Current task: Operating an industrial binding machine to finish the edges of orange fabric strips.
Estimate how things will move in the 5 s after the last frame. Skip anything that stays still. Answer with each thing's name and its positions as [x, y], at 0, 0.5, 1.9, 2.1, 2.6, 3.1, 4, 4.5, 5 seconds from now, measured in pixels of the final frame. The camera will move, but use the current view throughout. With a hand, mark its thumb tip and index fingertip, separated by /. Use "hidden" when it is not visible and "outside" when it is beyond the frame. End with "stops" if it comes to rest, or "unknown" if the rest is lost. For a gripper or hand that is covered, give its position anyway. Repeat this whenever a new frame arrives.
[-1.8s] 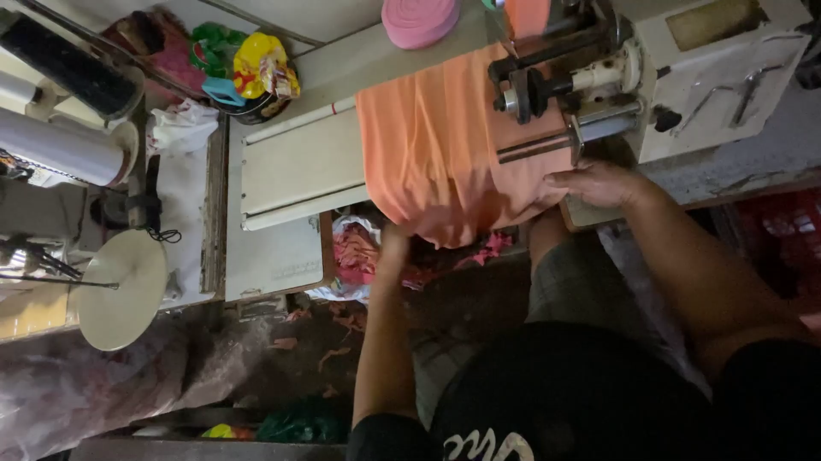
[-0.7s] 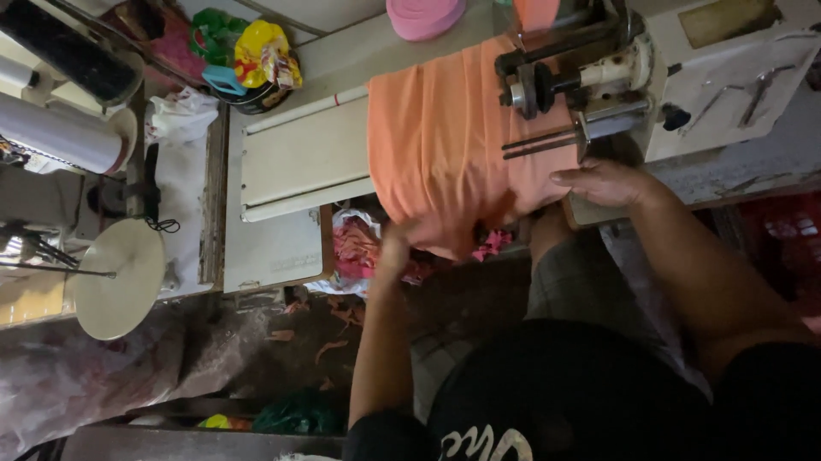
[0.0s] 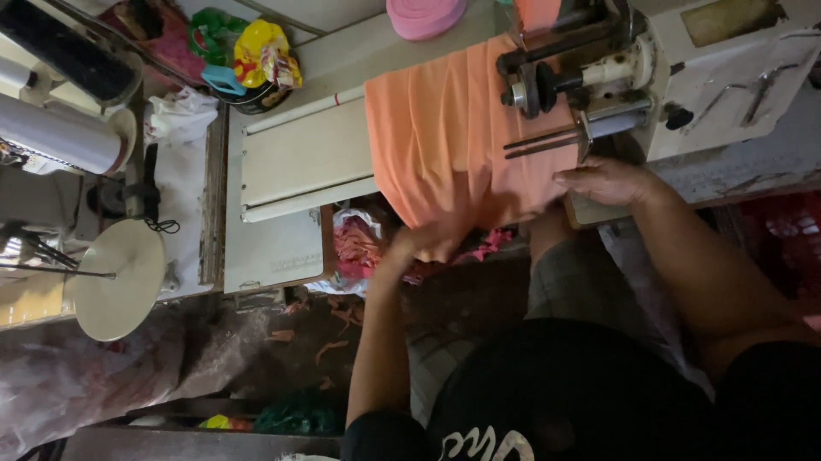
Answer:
left hand: [426, 233]/[431, 238] [439, 233]/[425, 218] [424, 216]/[417, 206] [420, 221]/[417, 210] [444, 224]/[436, 211] [408, 208]/[407, 198] [450, 254]/[445, 238] [436, 229]/[433, 220] [424, 210]/[420, 206]
right hand: [562, 175]/[541, 175] [551, 170]/[560, 186] [551, 180]/[559, 200] [555, 174]/[561, 193] [560, 171]/[552, 183] [560, 167]/[554, 177] [560, 168]/[560, 180] [561, 170]/[557, 181] [556, 172]/[563, 187]

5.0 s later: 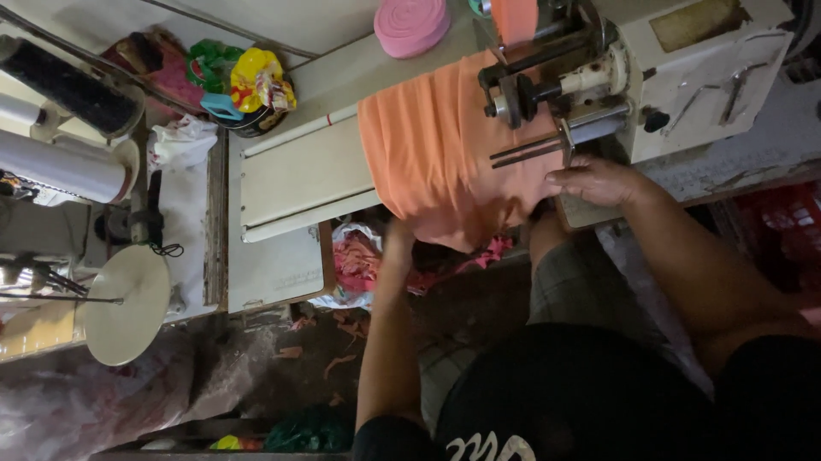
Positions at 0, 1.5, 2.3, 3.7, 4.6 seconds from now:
left hand: [420, 220]/[415, 215] [426, 231]/[423, 224] [442, 242]/[441, 237] [429, 214]/[428, 205] [419, 232]/[410, 225]
right hand: [539, 175]/[548, 190] [545, 179]/[535, 187] [536, 180]/[548, 198] [550, 167]/[549, 170] [543, 183]/[544, 192]

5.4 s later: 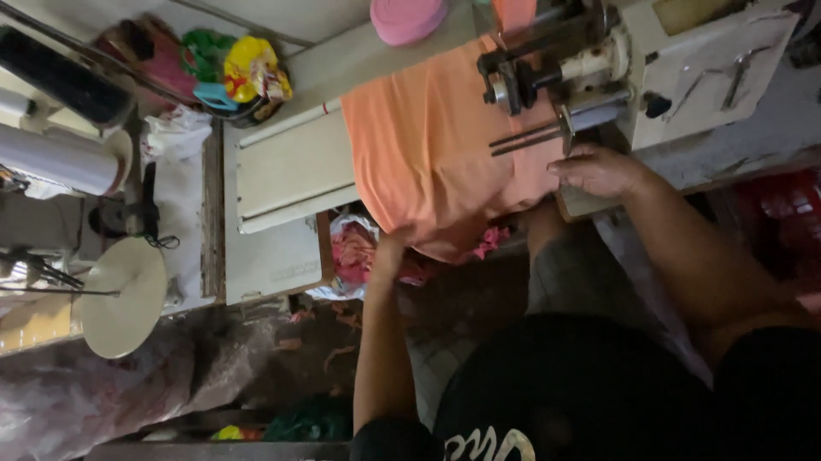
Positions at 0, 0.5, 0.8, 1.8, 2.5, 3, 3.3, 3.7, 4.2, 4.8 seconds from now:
left hand: [413, 243]/[416, 231] [401, 223]/[400, 206] [413, 233]/[410, 220] [432, 235]/[426, 226] [412, 227]/[412, 217] [445, 247]/[440, 243] [431, 229]/[428, 214] [427, 225]/[424, 218] [424, 225]/[420, 217] [440, 234]/[432, 230]
right hand: [544, 167]/[545, 176] [544, 174]/[541, 181] [546, 173]/[536, 177] [544, 174]/[544, 187] [544, 174]/[542, 184] [552, 173]/[550, 185] [549, 175]/[545, 190] [549, 176]/[552, 189] [547, 180]/[553, 198] [545, 180]/[545, 198]

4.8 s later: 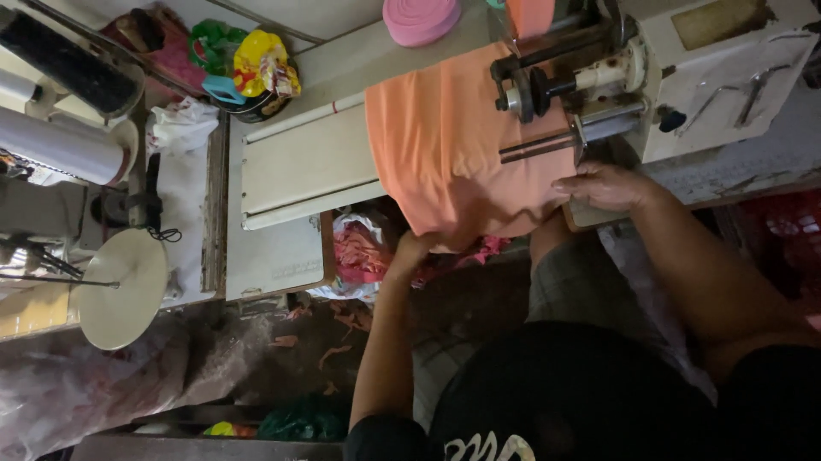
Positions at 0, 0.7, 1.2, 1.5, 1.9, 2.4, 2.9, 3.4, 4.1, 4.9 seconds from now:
left hand: [441, 231]/[434, 226] [418, 227]/[418, 217] [419, 220]/[411, 214] [433, 232]/[429, 224] [422, 231]/[419, 220] [408, 218]/[408, 212] [430, 220]/[430, 204] [433, 227]/[427, 233] [438, 225]/[436, 214] [422, 217]/[423, 210]
right hand: [551, 181]/[550, 199] [555, 192]/[533, 183] [552, 184]/[536, 189] [554, 183]/[536, 194] [560, 179]/[562, 198] [556, 180]/[558, 199] [549, 178]/[550, 199] [553, 179]/[543, 194] [556, 179]/[552, 196] [551, 184]/[558, 206]

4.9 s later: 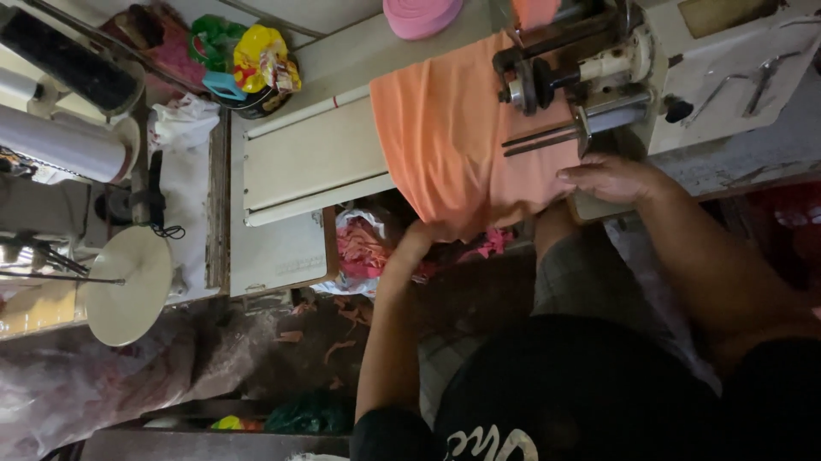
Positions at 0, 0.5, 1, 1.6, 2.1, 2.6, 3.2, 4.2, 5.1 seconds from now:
left hand: [422, 209]/[423, 202] [436, 213]/[437, 206] [428, 202]/[425, 183] [439, 222]/[433, 212] [427, 192]/[426, 177] [428, 219]/[436, 206] [404, 207]/[413, 198] [430, 212]/[418, 204] [422, 214]/[417, 207]
right hand: [549, 172]/[556, 194] [556, 168]/[554, 188] [550, 169]/[552, 188] [552, 174]/[544, 189] [552, 173]/[538, 183] [550, 174]/[539, 188] [552, 173]/[544, 191] [558, 165]/[558, 184] [551, 168]/[561, 190]

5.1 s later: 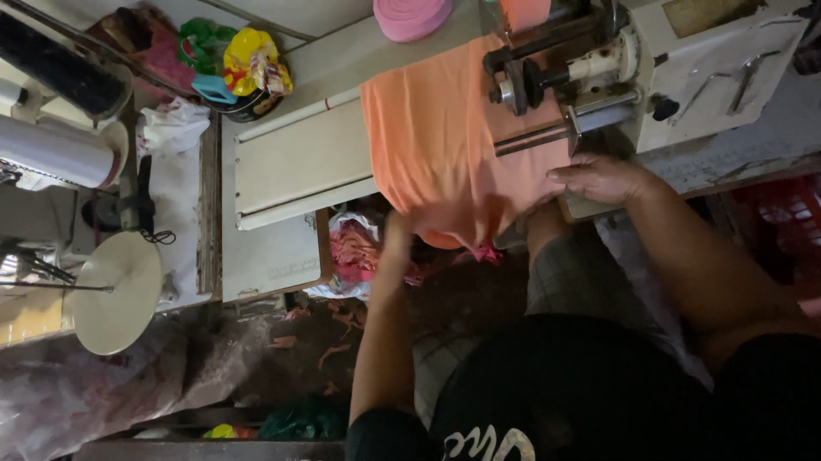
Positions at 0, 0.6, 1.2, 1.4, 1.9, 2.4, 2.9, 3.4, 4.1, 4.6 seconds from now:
left hand: [415, 217]/[409, 211] [414, 212]/[418, 199] [431, 197]/[428, 180] [429, 196]/[438, 185] [456, 221]/[454, 218] [448, 212]/[456, 212] [429, 218]/[429, 209] [406, 197]/[409, 189] [422, 213]/[422, 201] [416, 216]/[411, 206]
right hand: [539, 171]/[550, 192] [542, 168]/[534, 181] [542, 165]/[531, 179] [542, 165]/[535, 181] [542, 167]/[532, 185] [545, 167]/[534, 182] [542, 171]/[534, 188] [543, 168]/[529, 182] [544, 167]/[532, 179] [544, 177]/[535, 186]

